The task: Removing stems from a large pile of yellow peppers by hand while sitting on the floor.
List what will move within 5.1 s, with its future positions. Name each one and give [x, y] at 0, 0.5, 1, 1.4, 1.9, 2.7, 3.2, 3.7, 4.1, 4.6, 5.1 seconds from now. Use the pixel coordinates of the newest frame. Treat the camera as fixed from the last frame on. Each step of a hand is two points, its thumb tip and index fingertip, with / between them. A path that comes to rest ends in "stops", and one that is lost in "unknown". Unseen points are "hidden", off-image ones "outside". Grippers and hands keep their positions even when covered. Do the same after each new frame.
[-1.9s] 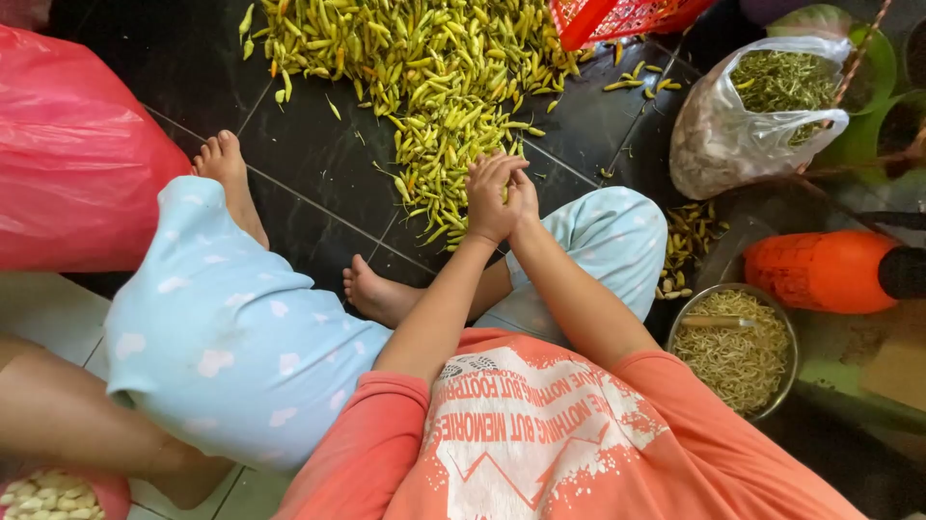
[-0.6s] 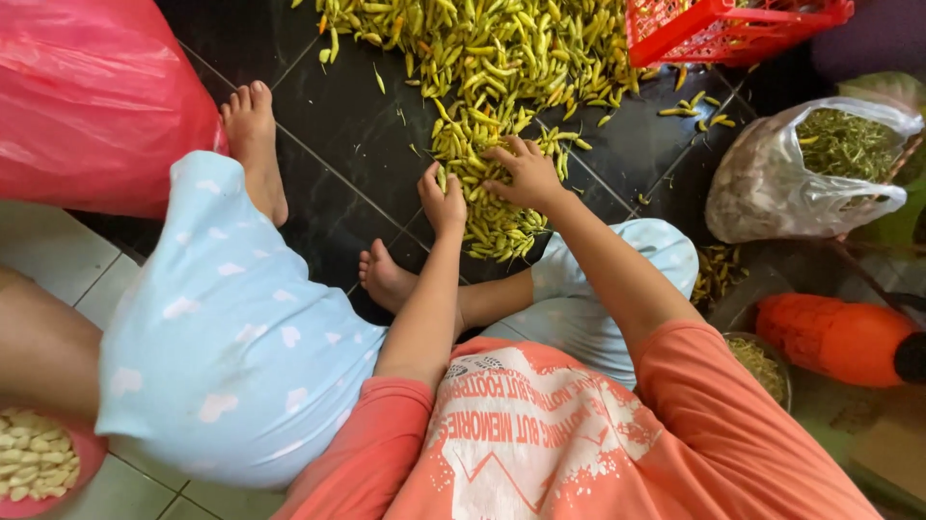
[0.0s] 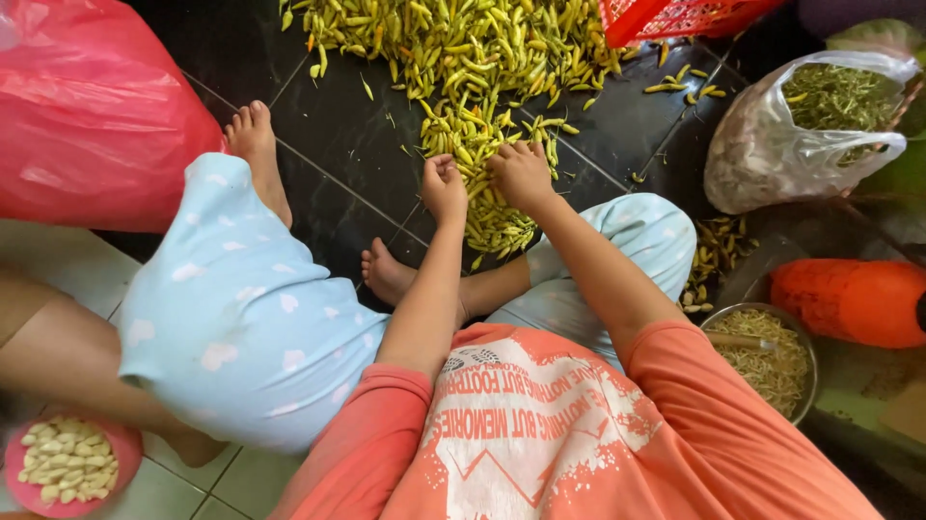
handful of yellow peppers: [447, 170] [488, 148] [452, 184] [499, 170] [494, 176] [481, 188] [494, 189] [488, 195] [483, 188] [459, 188] [484, 192]
left hand: [451, 167]/[451, 157] [507, 152]/[507, 139] [446, 168]/[448, 164] [521, 160]/[519, 166] [515, 176]/[513, 173] [502, 177]/[494, 179] [499, 168]/[500, 170] [493, 169]/[490, 168] [487, 161]/[487, 166] [448, 160]/[451, 165] [494, 162]/[492, 167]
right hand: [494, 180]/[494, 167] [510, 136]/[511, 138] [481, 201]/[482, 198] [524, 161]/[529, 166] [543, 146]/[537, 160] [504, 185]/[511, 178] [502, 182]/[506, 183] [529, 176]/[532, 173] [505, 173]/[507, 180] [493, 188]/[500, 178] [496, 164]/[503, 169]

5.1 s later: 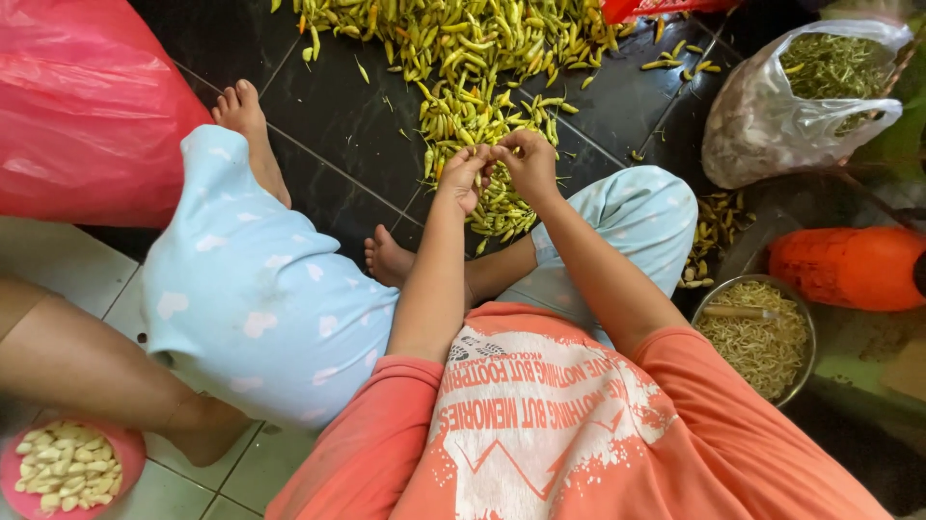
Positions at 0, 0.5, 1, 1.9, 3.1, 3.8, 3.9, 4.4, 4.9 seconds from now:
handful of yellow peppers: [479, 175] [471, 168] [478, 171] [458, 173] [469, 181] [470, 178] [474, 168] hidden hidden
left hand: [488, 144]/[486, 149] [463, 136]/[467, 148] [486, 148]/[480, 150] [455, 142]/[453, 148] [471, 149]/[474, 150] [489, 144]/[487, 139] [484, 137]/[483, 132] [546, 137]/[558, 116] [523, 199]/[537, 169]
right hand: [491, 145]/[499, 150] [504, 167]/[514, 163] [493, 152]/[499, 155] [492, 169]/[500, 164] [492, 136]/[502, 133] [512, 126]/[502, 128] [514, 121]/[504, 118] [526, 128]/[502, 132] [626, 9]/[635, 4]

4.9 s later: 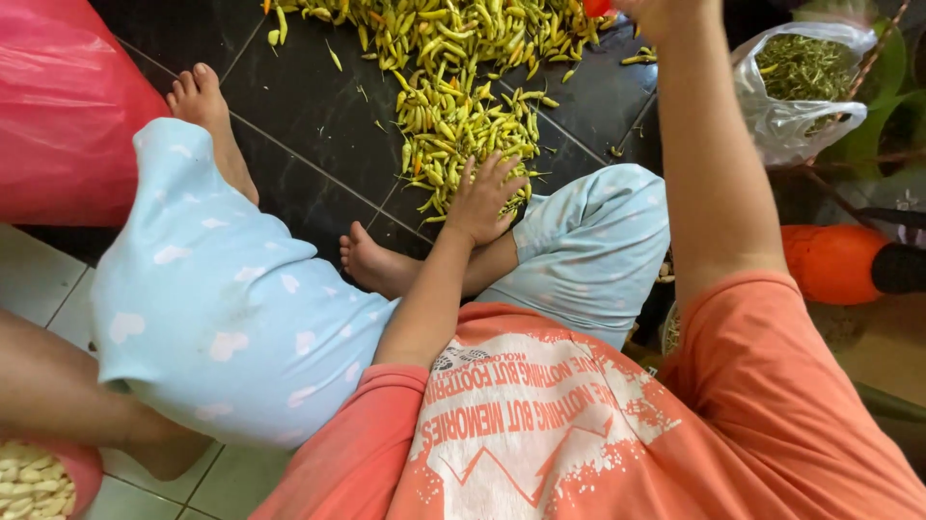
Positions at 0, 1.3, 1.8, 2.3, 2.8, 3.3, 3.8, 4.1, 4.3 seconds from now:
handful of yellow peppers: hidden hidden [486, 186] [480, 194] [487, 181] [483, 200] [487, 209] [479, 208] [462, 190]
left hand: [507, 209]/[520, 179] [440, 174]/[437, 158] [488, 180]/[487, 177] [483, 170]/[476, 171] [481, 184]/[477, 178] [492, 174]/[488, 175] [501, 181]/[496, 190] [500, 192]/[497, 193] [471, 170]/[475, 167]
right hand: [603, 22]/[611, 17] [488, 202]/[487, 186] [493, 187]/[495, 180] [499, 181]/[502, 184] [495, 189]/[496, 191] [497, 179]/[499, 177] [502, 180]/[505, 179] [512, 175]/[519, 186] [539, 163]/[533, 140]

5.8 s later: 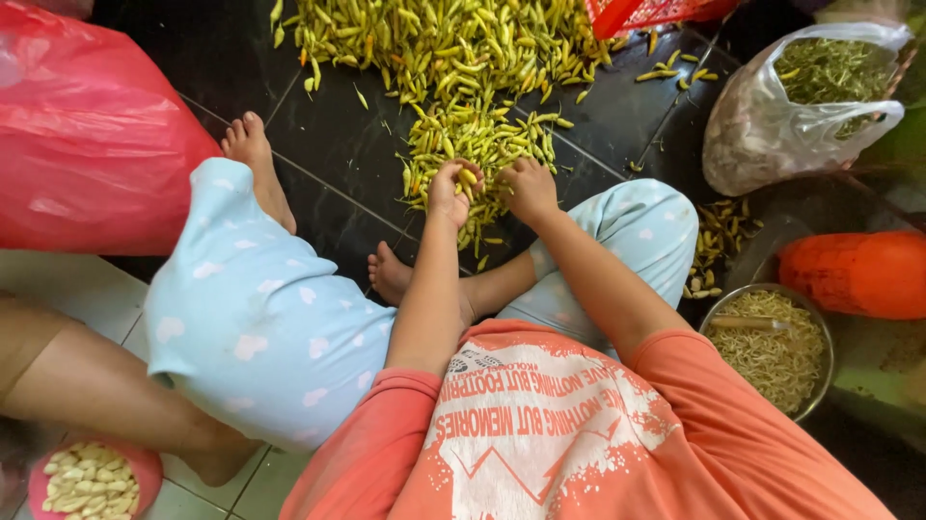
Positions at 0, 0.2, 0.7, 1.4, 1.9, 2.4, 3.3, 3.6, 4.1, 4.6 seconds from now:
handful of yellow peppers: [466, 179] [467, 183] [481, 199] [450, 181] [469, 177] [463, 173] [471, 184] [467, 194] [460, 188] [478, 186]
left hand: [458, 158]/[461, 161] [460, 162]/[463, 165] [487, 169]/[485, 169] [442, 159]/[445, 157] [487, 161]/[484, 161] [474, 166]/[474, 163] [487, 173]/[484, 171] [475, 170]/[481, 167] [467, 169]/[462, 166] [501, 186]/[491, 182]
right hand: [500, 191]/[502, 181] [495, 192]/[502, 186] [495, 172]/[497, 172] [475, 173]/[482, 168] [489, 159]/[492, 156] [501, 174]/[496, 164] [492, 163]/[492, 169] [506, 169]/[499, 166] [499, 176]/[502, 169] [493, 162]/[497, 170]

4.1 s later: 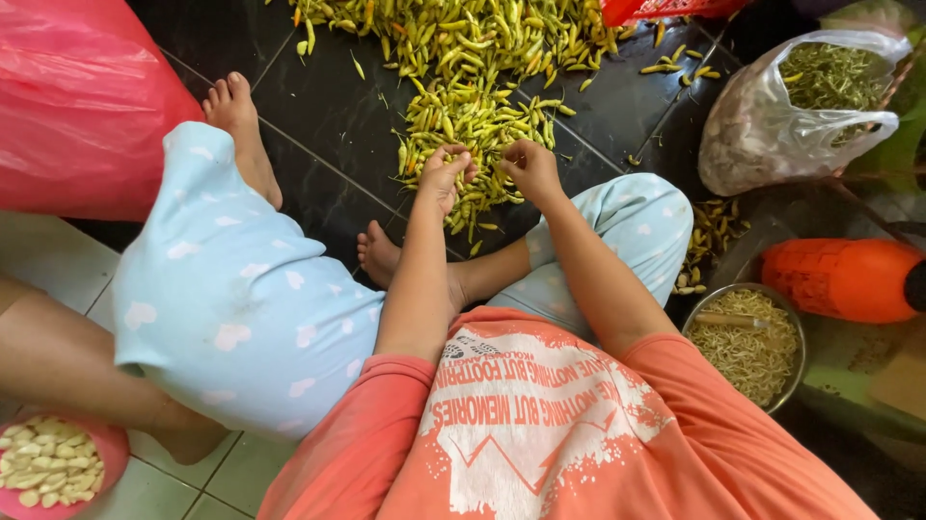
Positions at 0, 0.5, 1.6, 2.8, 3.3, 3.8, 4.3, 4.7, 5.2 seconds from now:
handful of yellow peppers: [460, 173] [479, 172] [458, 165] [449, 162] [436, 169] [469, 171] [461, 164] [449, 158] [452, 171]
left hand: [469, 154]/[463, 151] [501, 174]/[491, 169] [473, 152]/[465, 147] [463, 156]/[460, 147] [430, 140]/[429, 141] [472, 147]/[466, 150] [460, 132]/[451, 135] [437, 128]/[438, 127] [445, 135]/[448, 144]
right hand: [502, 164]/[505, 157] [498, 148]/[501, 157] [502, 182]/[498, 176] [480, 143]/[481, 153] [477, 176]/[474, 163] [492, 145]/[495, 144] [485, 155]/[485, 160] [494, 162]/[495, 146] [496, 130]/[487, 117]

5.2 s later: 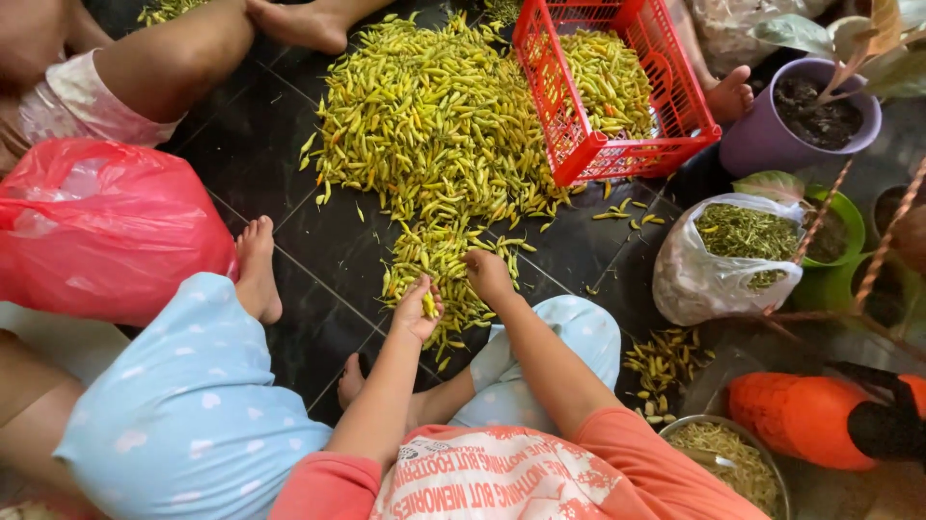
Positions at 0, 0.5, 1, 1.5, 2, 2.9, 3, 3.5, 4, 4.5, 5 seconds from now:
handful of yellow peppers: [430, 303] [442, 310] [442, 327] [417, 312] [413, 310] hidden hidden hidden hidden hidden hidden
yellow chili pepper: hidden hidden hidden hidden hidden hidden hidden hidden [460, 310] [456, 315] [438, 304]
left hand: [424, 273]/[427, 280] [434, 280]/[429, 286] [444, 303]/[443, 304] [414, 282]/[415, 291] [410, 291]/[415, 273] [559, 116]/[561, 114] [566, 148]/[557, 138] [443, 304]/[440, 304] [463, 314]/[458, 304] [465, 315]/[462, 308] [444, 292]/[446, 292]
right hand: [469, 270]/[461, 259] [451, 279]/[455, 270] [449, 300]/[452, 309] [467, 329]/[466, 315] [472, 327]/[474, 311] [472, 316]/[483, 303] [471, 323]/[481, 310] [475, 332]/[475, 318] [477, 320]/[478, 312] [467, 321]/[471, 318] [464, 327]/[462, 327]

